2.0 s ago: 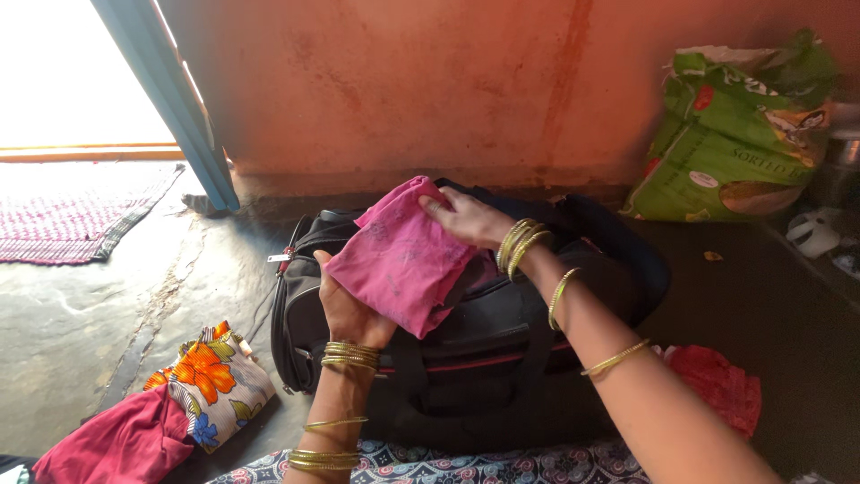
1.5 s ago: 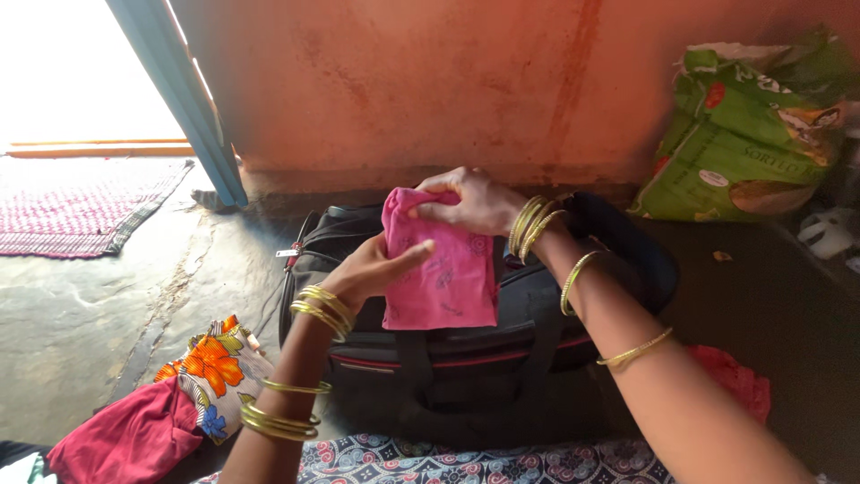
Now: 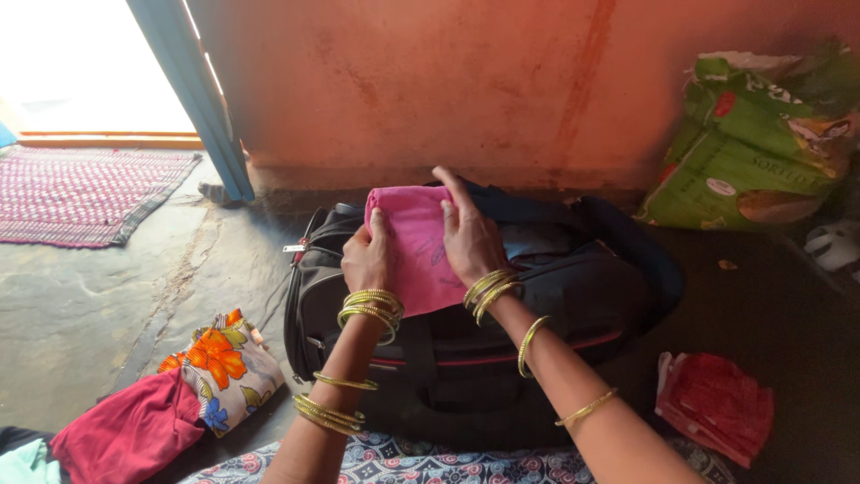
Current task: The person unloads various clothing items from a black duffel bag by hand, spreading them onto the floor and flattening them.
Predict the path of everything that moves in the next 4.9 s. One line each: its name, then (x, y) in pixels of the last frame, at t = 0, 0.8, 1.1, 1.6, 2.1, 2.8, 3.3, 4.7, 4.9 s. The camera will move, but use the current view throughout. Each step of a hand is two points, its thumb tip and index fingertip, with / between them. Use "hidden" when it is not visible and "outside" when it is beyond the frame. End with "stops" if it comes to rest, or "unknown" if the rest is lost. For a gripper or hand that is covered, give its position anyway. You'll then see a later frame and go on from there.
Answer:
pink folded garment: (417, 249) (130, 381) (106, 429) (119, 426) (124, 420) (138, 431) stops
left hand: (374, 210)/(387, 234) (92, 351)/(95, 368) (73, 407)/(60, 417) (97, 404)/(74, 400) (137, 411)/(116, 386) (139, 315)/(134, 301) (404, 240)/(401, 234) (421, 301)/(366, 245) (423, 297)/(373, 249)
right hand: (444, 203)/(443, 176) (159, 335)/(170, 306) (142, 388)/(148, 358) (153, 396)/(156, 359) (153, 420)/(137, 389) (214, 307)/(201, 303) (454, 239)/(453, 241) (446, 268)/(457, 234) (454, 262)/(463, 234)

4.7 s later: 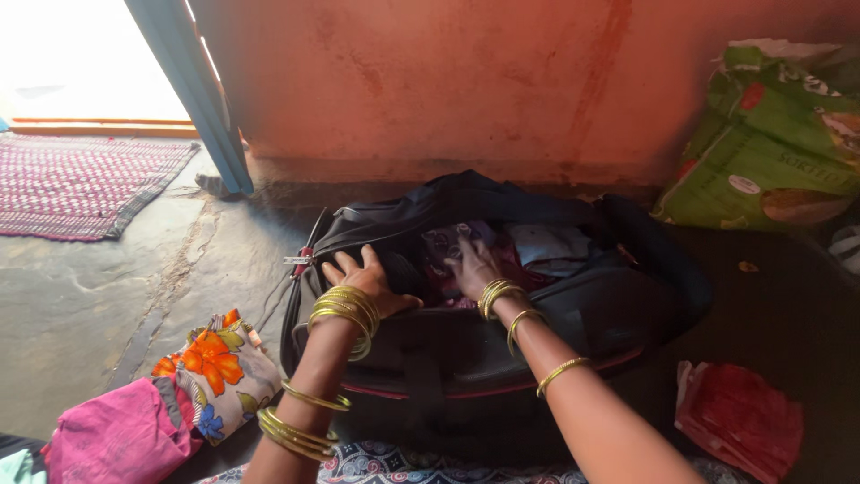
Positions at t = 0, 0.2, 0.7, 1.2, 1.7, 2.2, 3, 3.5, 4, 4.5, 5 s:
purple-blue patterned cloth: (454, 243) (451, 245) (446, 240) (448, 232) (438, 235) (420, 255) (418, 223) (432, 234) (439, 208) (410, 172) (421, 219)
left hand: (419, 306)/(361, 243) (421, 302)/(369, 248) (409, 279)/(399, 245) (435, 267)/(424, 220) (387, 195)/(411, 204) (399, 210)/(417, 224) (379, 156)/(338, 124) (399, 171)/(380, 160) (423, 181)/(392, 130) (375, 224)/(403, 220) (365, 234)/(373, 227)
right hand: (447, 267)/(460, 231) (456, 262)/(467, 231) (471, 230)/(471, 231) (455, 177)/(439, 184) (477, 162)/(461, 174) (501, 190)/(452, 217) (479, 170)/(483, 141) (491, 183)/(490, 161) (474, 112)/(465, 103) (475, 83)/(419, 61) (478, 184)/(470, 132)

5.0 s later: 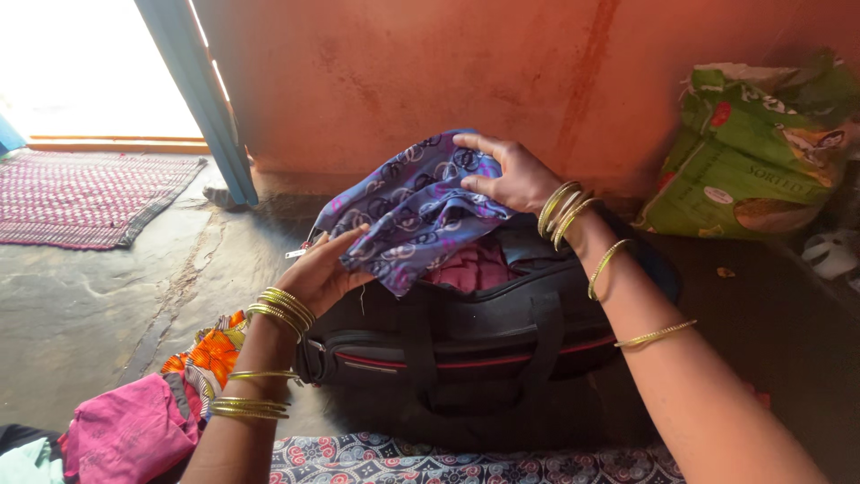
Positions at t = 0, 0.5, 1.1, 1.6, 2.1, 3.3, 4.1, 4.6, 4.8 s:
purple-blue patterned cloth: (410, 212) (378, 230) (373, 211) (429, 279) (340, 256) (190, 348) (201, 365) stops
left hand: (360, 230)/(367, 225) (387, 236)/(351, 194) (357, 194)/(375, 193) (398, 211)/(426, 221) (291, 203)/(338, 213) (175, 336)/(143, 320) (168, 313)/(170, 296) (372, 222)/(376, 222) (395, 260)/(391, 275)
right hand: (461, 185)/(454, 140) (403, 233)/(354, 202) (403, 270)/(371, 232) (412, 220)/(409, 201) (352, 222)/(363, 225) (224, 338)/(218, 313) (201, 349)/(208, 338) (421, 244)/(419, 241) (444, 291)/(446, 268)

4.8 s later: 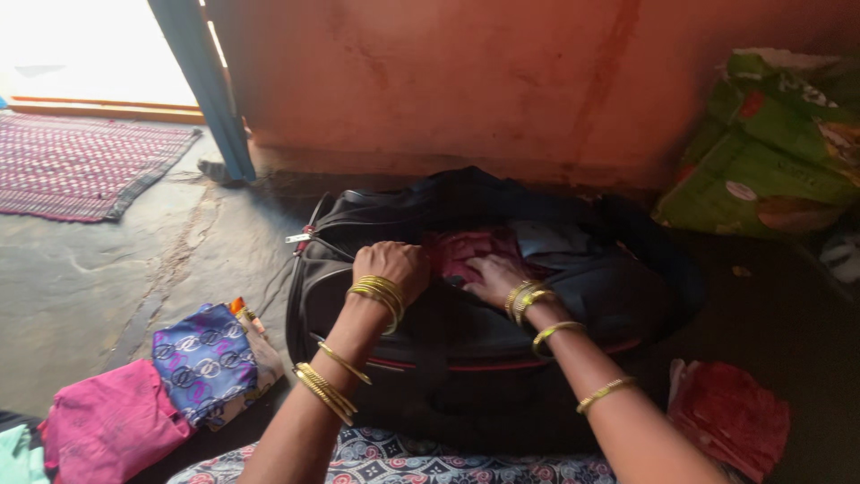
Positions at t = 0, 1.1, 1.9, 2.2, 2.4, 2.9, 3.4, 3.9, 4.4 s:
light grey garment with maroon trim: (551, 241) (551, 241) (539, 248) (537, 244) (528, 243) (522, 237) (457, 210) (436, 244) (446, 249)
left hand: (419, 254)/(413, 270) (410, 265)/(399, 275) (485, 309)/(474, 293) (483, 315)/(475, 294) (483, 317)/(473, 295) (480, 301)/(470, 265) (441, 211)/(403, 191) (405, 231)/(409, 229) (391, 217)/(407, 234)
right hand: (466, 288)/(469, 262) (449, 274)/(461, 239) (545, 252)/(548, 257) (536, 241)/(535, 232) (532, 252)/(540, 250) (545, 237)/(538, 227) (504, 199)/(482, 188) (466, 207)/(458, 202) (488, 205)/(491, 207)

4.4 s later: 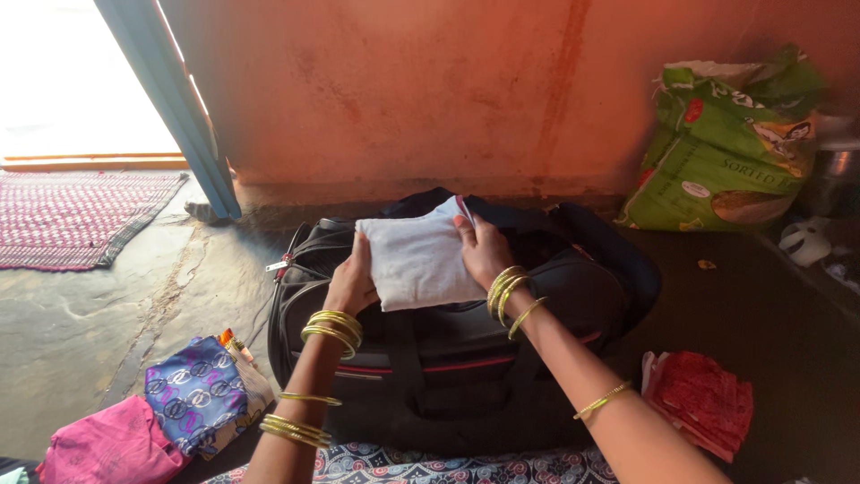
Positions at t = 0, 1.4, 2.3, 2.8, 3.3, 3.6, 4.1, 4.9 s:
light grey garment with maroon trim: (421, 257) (408, 231) (419, 249) (397, 251) (363, 253) (363, 248) (411, 240) (686, 332)
left hand: (368, 230)/(385, 246) (368, 227)/(390, 227) (342, 219)/(358, 227) (302, 231)/(323, 204) (261, 241)/(345, 207) (264, 246)/(355, 210) (375, 224)/(399, 224) (663, 311)/(637, 293)
right hand: (455, 214)/(460, 217) (454, 199)/(454, 176) (479, 215)/(466, 215) (468, 220)/(447, 206) (313, 275)/(349, 195) (349, 250)/(364, 193) (451, 203)/(438, 206) (733, 331)/(737, 325)

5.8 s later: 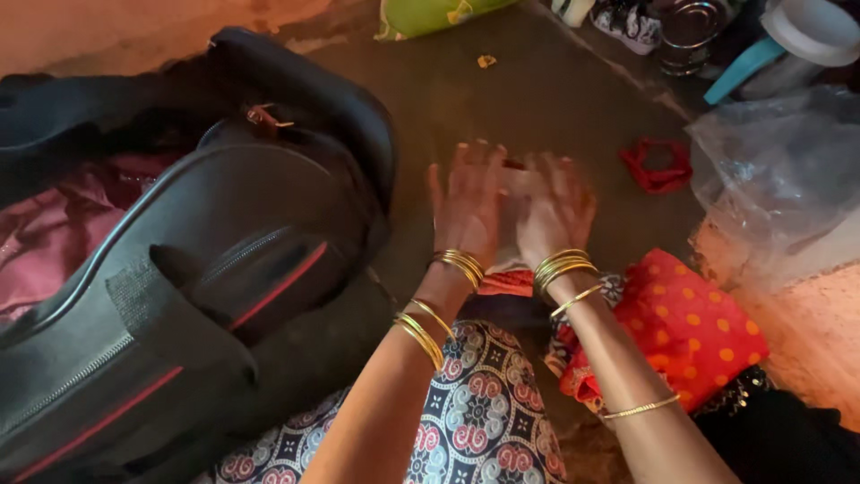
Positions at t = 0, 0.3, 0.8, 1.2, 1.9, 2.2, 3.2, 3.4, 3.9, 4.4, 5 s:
light grey garment with maroon trim: (512, 215) (496, 222) (500, 205) (516, 213) stops
left hand: (496, 194)/(480, 154) (505, 214)/(493, 179) (500, 249)/(501, 220) (307, 216)/(312, 225) (108, 301)/(105, 319) (114, 309)/(101, 332) (113, 315)/(99, 343) (115, 314)/(98, 344) (120, 309)/(108, 286) (60, 374)/(78, 358) outside
right hand: (527, 208)/(535, 162) (513, 213)/(520, 184) (517, 197)/(529, 177) (310, 34)/(297, 39) (163, 286)/(159, 230) (157, 290)/(145, 220) (127, 236)/(165, 222) (109, 225)/(141, 202) outside outside/(14, 222) outside/(4, 248)

